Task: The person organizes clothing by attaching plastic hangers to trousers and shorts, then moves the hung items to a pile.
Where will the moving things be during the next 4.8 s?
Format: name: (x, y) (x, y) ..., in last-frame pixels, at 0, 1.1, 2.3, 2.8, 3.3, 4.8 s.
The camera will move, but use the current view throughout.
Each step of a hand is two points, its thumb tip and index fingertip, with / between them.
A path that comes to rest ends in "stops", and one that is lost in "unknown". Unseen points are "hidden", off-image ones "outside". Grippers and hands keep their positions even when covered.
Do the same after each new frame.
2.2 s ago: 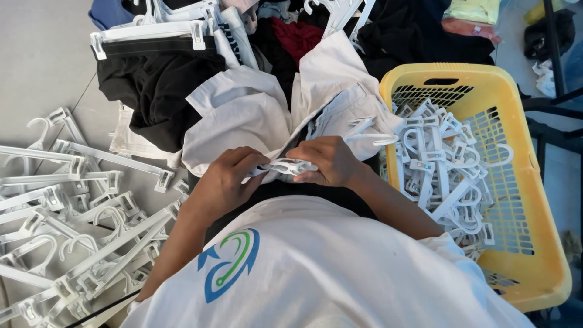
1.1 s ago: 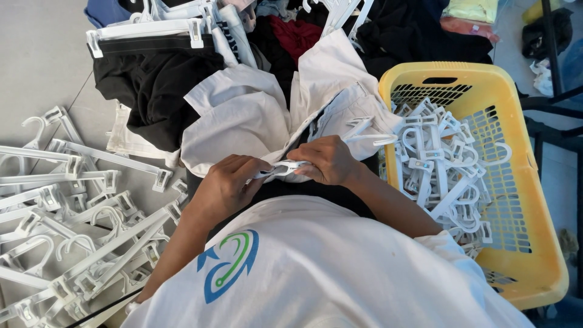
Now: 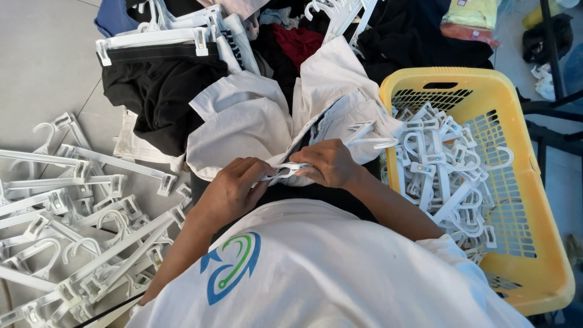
left hand: (268, 178)/(269, 178) (272, 173)/(275, 173) (266, 185)/(269, 176) (270, 179)/(273, 174) (277, 180)/(280, 178) (281, 188)/(280, 177)
right hand: (297, 173)/(287, 160) (291, 179)/(286, 159) (298, 179)/(287, 163) (294, 181)/(287, 163) (290, 181)/(286, 165) (288, 191)/(284, 168)

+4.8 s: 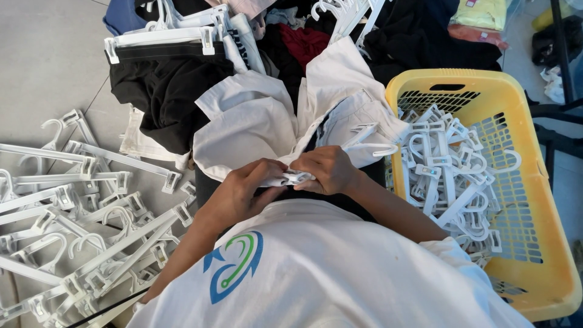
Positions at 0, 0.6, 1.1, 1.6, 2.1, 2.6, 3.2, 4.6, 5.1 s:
white trousers: (287, 130) (286, 141) (284, 149) (280, 137) (276, 135) (275, 148) (262, 112) (261, 122) (268, 146)
white plastic clip hanger: (353, 146) (322, 119) (318, 118) (280, 90) (252, 82) (303, 130) (292, 130) (284, 139) (302, 119)
left hand: (285, 187)/(284, 176) (263, 149)/(257, 146) (241, 142)/(239, 145) (194, 123)/(196, 130) (178, 116)/(182, 117) (248, 148)/(243, 145) (267, 152)/(261, 131) (256, 160)/(252, 145) (230, 129)/(224, 135)
right hand: (291, 190)/(287, 167) (291, 176)/(292, 168) (301, 152)/(307, 123) (325, 124)/(335, 102) (368, 88)/(372, 80) (365, 93)/(373, 80) (284, 138)/(285, 137) (283, 145)/(285, 139) (276, 150)/(269, 129)

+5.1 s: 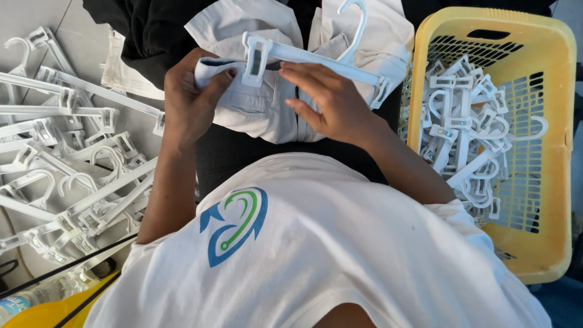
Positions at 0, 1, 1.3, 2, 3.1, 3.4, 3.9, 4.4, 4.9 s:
white trousers: (278, 96) (283, 98) (282, 92) (284, 84) (304, 68) (309, 61) (311, 60) (313, 54) (298, 55)
white plastic clip hanger: (323, 63) (332, 75) (307, 37) (273, 21) (385, 108) (392, 107) (391, 110) (340, 77) (350, 80)
left hand: (231, 69)/(223, 77) (240, 102)/(234, 98) (211, 79)/(206, 79) (180, 64)/(179, 64) (283, 137)/(290, 119) (275, 134)/(280, 127) (284, 151)/(280, 120) (273, 106)/(256, 109) (262, 113)/(253, 114)
right hand: (287, 102)/(281, 73) (294, 97)/(292, 61) (332, 73)/(330, 52) (390, 43)/(393, 39) (303, 137)/(299, 120) (301, 132)/(292, 116) (299, 134)/(288, 114) (309, 134)/(301, 122) (303, 110)/(303, 54)

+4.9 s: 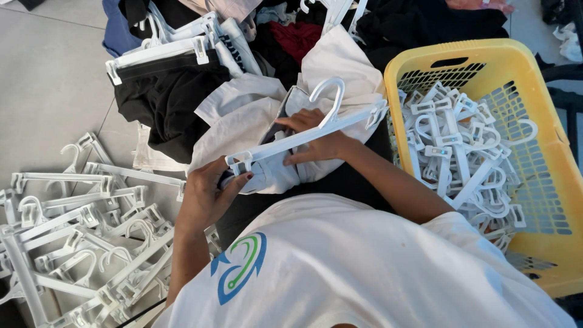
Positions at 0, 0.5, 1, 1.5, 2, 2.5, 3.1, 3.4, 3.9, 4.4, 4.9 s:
white trousers: (269, 123) (267, 123) (271, 151) (282, 145) (271, 143) (273, 149) stops
white plastic clip hanger: (312, 134) (323, 163) (287, 124) (263, 116) (269, 117) (272, 112) (272, 113) (271, 114) (273, 112) (274, 113) (274, 117)
left hand: (244, 174)/(237, 176) (252, 188)/(248, 181) (209, 168)/(204, 167) (196, 154)/(177, 145) (328, 128)/(321, 116) (329, 130)/(326, 122) stops
right hand: (285, 164)/(276, 120) (281, 188)/(265, 150) (307, 159)/(305, 123) (331, 124)/(336, 116) (337, 124)/(339, 112) (334, 128)/(338, 114) (335, 128)/(340, 113) (336, 128)/(341, 113) (337, 131)/(341, 112) (339, 127)/(338, 118) (340, 127)/(343, 124)

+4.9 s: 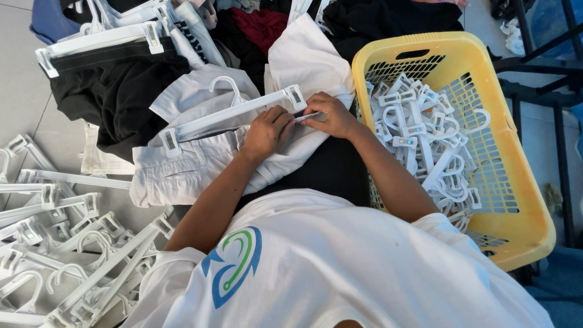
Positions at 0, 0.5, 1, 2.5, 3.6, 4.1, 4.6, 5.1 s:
white trousers: (235, 148) (234, 150) (229, 150) (234, 142) (234, 144) (234, 143) (249, 145) (251, 149)
left hand: (293, 121)/(292, 119) (291, 117)/(288, 116) (292, 121)/(288, 117) (294, 119)/(297, 112) (292, 117)/(297, 111) (291, 117)/(295, 108) (185, 105)/(174, 93) (151, 136)/(134, 135)
right hand: (303, 120)/(306, 117) (304, 112)/(313, 114) (299, 116)/(308, 116) (300, 121)/(303, 114) (303, 119)/(303, 103) (308, 114)/(306, 109) stops

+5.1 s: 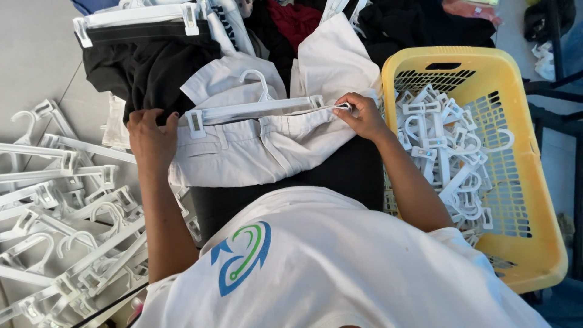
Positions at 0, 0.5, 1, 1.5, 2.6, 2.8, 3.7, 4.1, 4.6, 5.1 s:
white trousers: (273, 141) (276, 139) (286, 134) (285, 134) (294, 143) stops
white plastic clip hanger: (258, 108) (259, 106) (246, 110) stops
left hand: (176, 116)/(161, 114) (187, 118)/(160, 102) (332, 84)/(323, 69) (334, 92)/(324, 97) (337, 110)/(333, 99) (332, 109)/(332, 102) (329, 105)/(328, 100) stops
right hand: (334, 110)/(336, 106) (334, 109)/(336, 106) (335, 111)/(336, 108) (332, 111)/(333, 108) (341, 102)/(344, 104) (339, 103)/(343, 105) (339, 103)/(342, 109) (341, 101)/(345, 110) (345, 98)/(349, 112) (345, 98)/(350, 113)

